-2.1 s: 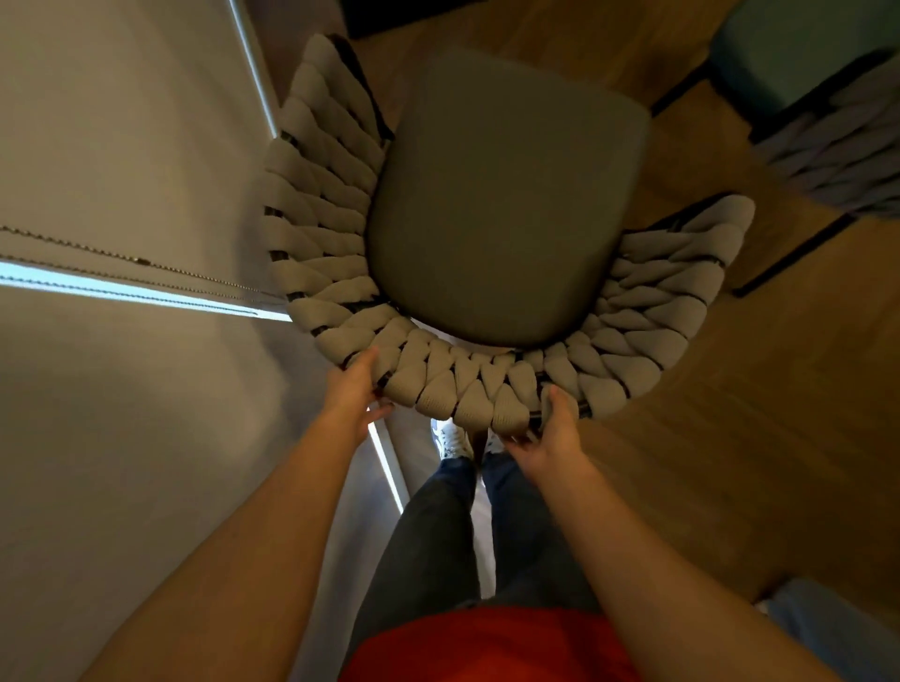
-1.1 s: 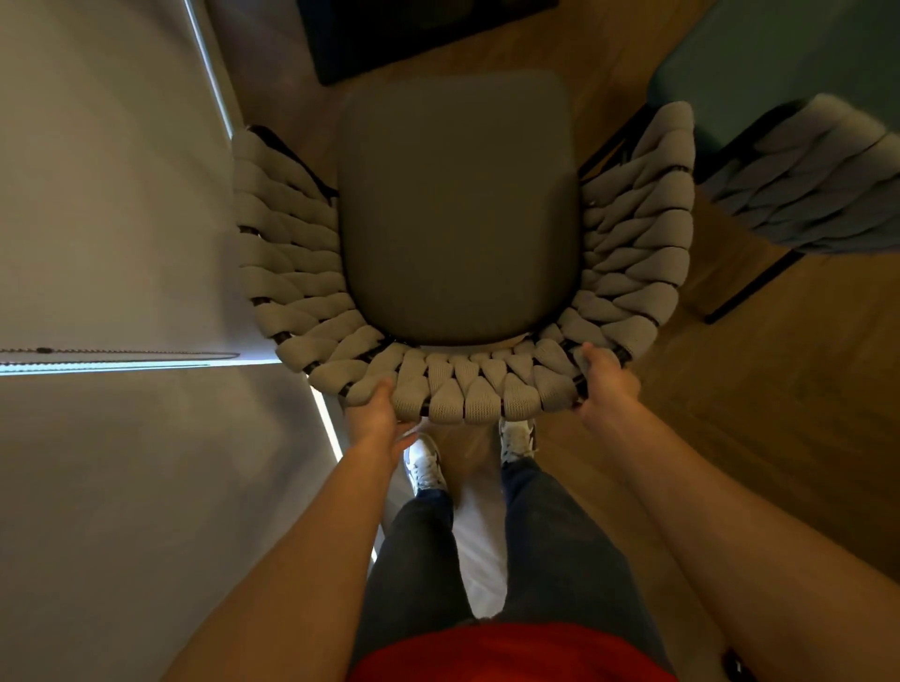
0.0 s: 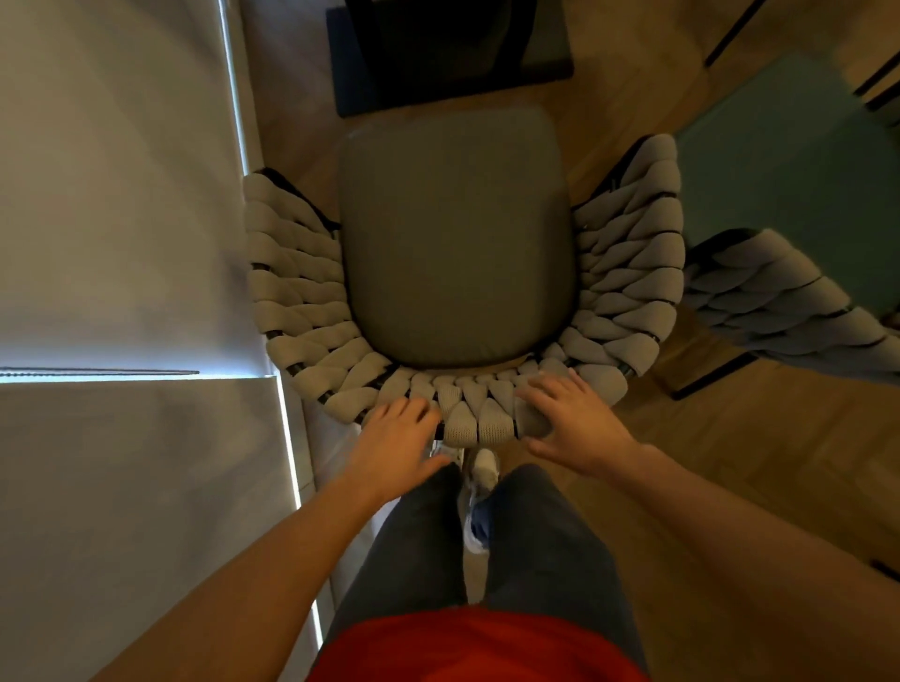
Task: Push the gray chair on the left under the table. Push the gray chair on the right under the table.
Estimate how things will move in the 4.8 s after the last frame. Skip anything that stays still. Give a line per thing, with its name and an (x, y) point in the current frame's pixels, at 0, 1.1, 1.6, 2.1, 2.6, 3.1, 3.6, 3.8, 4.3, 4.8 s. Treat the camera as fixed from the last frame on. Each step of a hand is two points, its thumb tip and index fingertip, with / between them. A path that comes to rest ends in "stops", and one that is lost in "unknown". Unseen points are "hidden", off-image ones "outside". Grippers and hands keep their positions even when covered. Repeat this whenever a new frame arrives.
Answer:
woven chair with gray seat: (458, 267) (422, 203) (384, 157) (363, 139) (369, 146) stops
woven chair with teal seat: (802, 225) (802, 225) (802, 225) (802, 225) (802, 225) (802, 225) (802, 225) (802, 225) (755, 235) (717, 239)
left hand: (451, 455)/(442, 415) (424, 349)/(409, 320) (367, 254)/(357, 229) (372, 217)/(361, 199) (456, 222)/(448, 208) (702, 314)/(687, 301) outside/(890, 353) outside outside outside
right hand: (521, 439)/(514, 384) (480, 320)/(472, 292) (414, 238)/(406, 210) (399, 209)/(395, 181) (484, 233)/(478, 207) (739, 326)/(736, 292) outside outside outside outside

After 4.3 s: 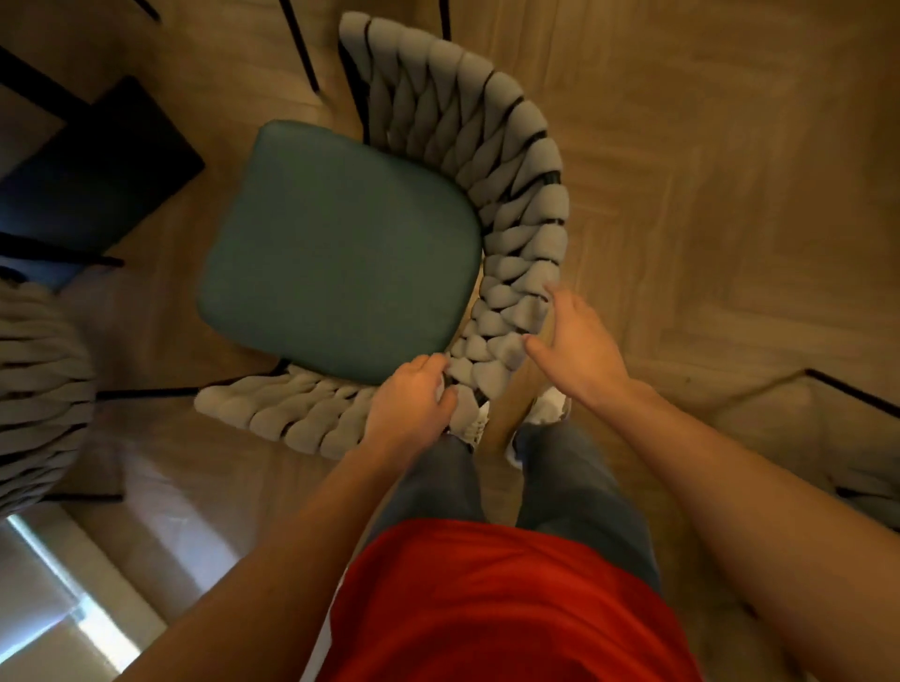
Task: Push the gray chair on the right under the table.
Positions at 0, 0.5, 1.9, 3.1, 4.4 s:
woven chair with teal seat: (387, 260) (365, 276) (334, 272) (243, 222) (213, 214)
left hand: (452, 383)/(448, 365) (485, 337)/(463, 331) (408, 364)/(409, 382) (211, 307)/(226, 329) (187, 313)/(178, 286)
right hand: (526, 333)/(546, 284) (537, 222)/(555, 217) (463, 214)/(464, 214) (288, 161)/(300, 171) (215, 261)/(214, 240)

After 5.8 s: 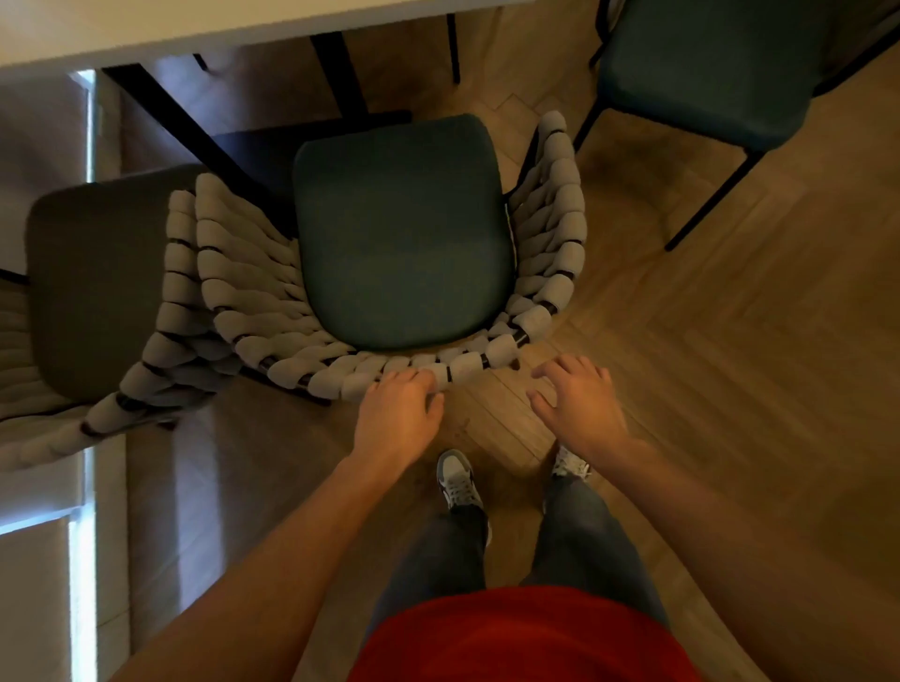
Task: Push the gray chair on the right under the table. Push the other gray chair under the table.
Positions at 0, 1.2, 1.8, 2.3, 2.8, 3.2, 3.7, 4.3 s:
woven chair with teal seat: (724, 59) (724, 59) (724, 59) (724, 59) (724, 59) (724, 59) (724, 59) (699, 47)
left hand: (439, 390)/(438, 385) outside outside outside outside outside outside outside
right hand: (528, 387)/(530, 371) outside outside outside outside outside outside outside

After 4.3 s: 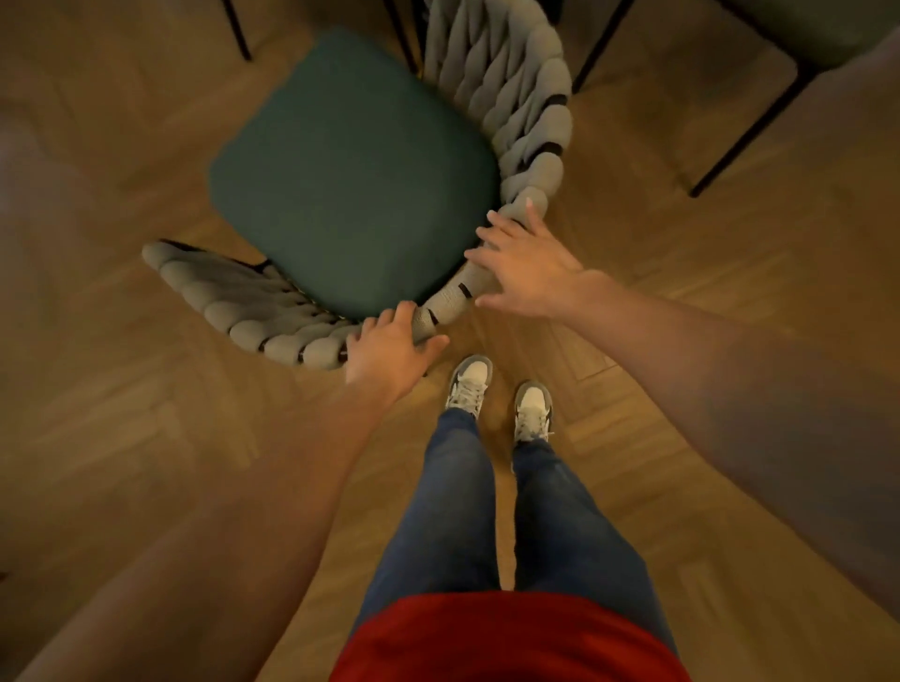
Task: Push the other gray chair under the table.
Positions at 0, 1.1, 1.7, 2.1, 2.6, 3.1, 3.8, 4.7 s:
woven chair with teal seat: (380, 204) (400, 248) (399, 259) (402, 256) (431, 208) (452, 149) (484, 90) (477, 41)
left hand: (443, 335)/(414, 313) (371, 436)/(367, 400) (238, 413)/(247, 423) (263, 384)/(260, 392) (275, 286)/(273, 297) (279, 181)/(279, 197) (310, 63)/(304, 93) outside/(284, 10)
right hand: (475, 297)/(464, 243) (425, 422)/(447, 389) (472, 384)/(485, 386) (471, 373)/(476, 371) (485, 304)/(495, 307) (486, 219)/(498, 232) (520, 111)/(531, 144) (494, 43)/(508, 81)

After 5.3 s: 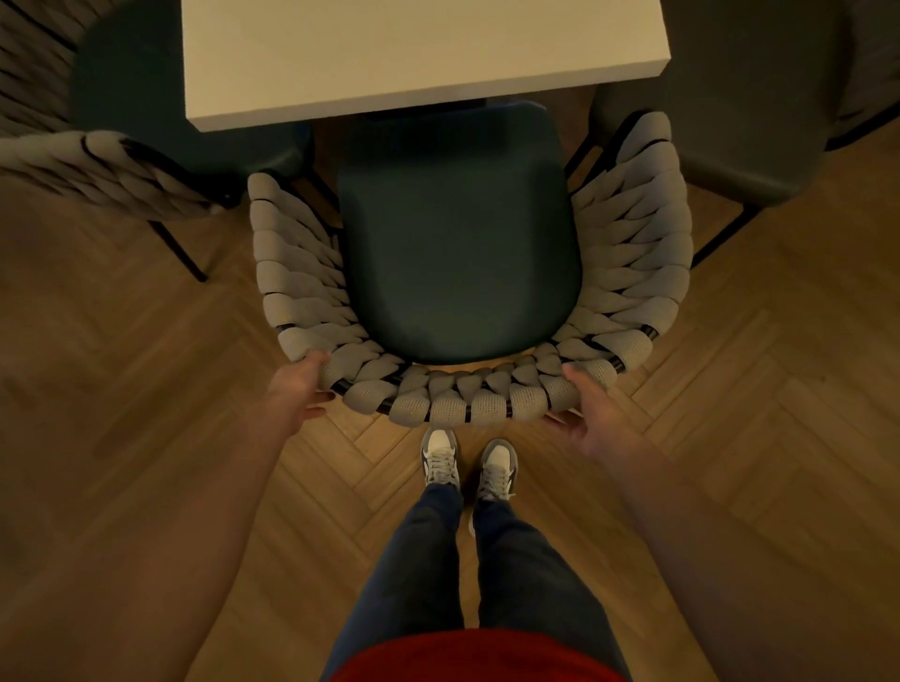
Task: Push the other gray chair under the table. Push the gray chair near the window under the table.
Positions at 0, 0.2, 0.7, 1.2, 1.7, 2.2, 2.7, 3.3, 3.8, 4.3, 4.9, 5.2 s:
woven chair with teal seat: (464, 260) (462, 262) (435, 255) stops
woven chair with gray seat: (759, 87) (759, 87) (759, 87) (759, 87) (759, 87) (759, 87) (759, 87) (759, 87) (759, 87) (759, 87) (723, 57) (724, 56)
left hand: (329, 351)/(321, 363) (334, 368)/(321, 368) (454, 384)/(465, 395) (705, 316)/(717, 328) outside outside outside outside outside outside outside outside
right hand: (556, 367)/(562, 376) (565, 373)/(568, 380) (647, 395)/(627, 398) (843, 367)/(811, 364) outside outside outside outside outside outside outside outside

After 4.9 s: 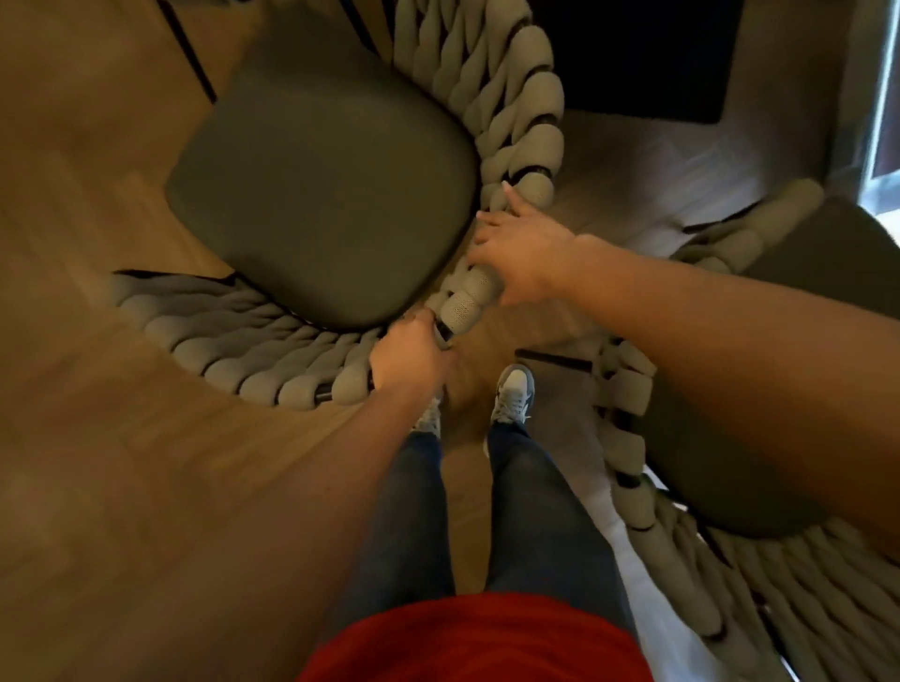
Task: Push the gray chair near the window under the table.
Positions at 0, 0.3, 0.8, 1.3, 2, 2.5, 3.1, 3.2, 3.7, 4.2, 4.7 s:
woven chair with gray seat: (359, 204) (359, 204) (361, 241) (363, 270) (364, 289) (372, 288) (382, 268) (394, 261) (433, 231) (435, 229) (432, 224)
left hand: (453, 344)/(433, 328) (447, 349)/(435, 331) (410, 425)/(406, 400) (318, 480)/(331, 458) (296, 511)/(296, 455) (190, 438)/(162, 446) (215, 407)/(198, 407) (224, 390)/(206, 392) (255, 317)/(233, 314) (255, 305)/(238, 302) (253, 303)/(245, 299)
right hand: (495, 302)/(468, 264) (488, 312)/(472, 273) (456, 400)/(453, 363) (369, 477)/(381, 446) (338, 498)/(361, 457) (446, 429)/(468, 423) (457, 413)/(478, 408) (467, 405)/(483, 399) (497, 371)/(502, 373) (496, 363)/(508, 369) (498, 367)/(510, 368)

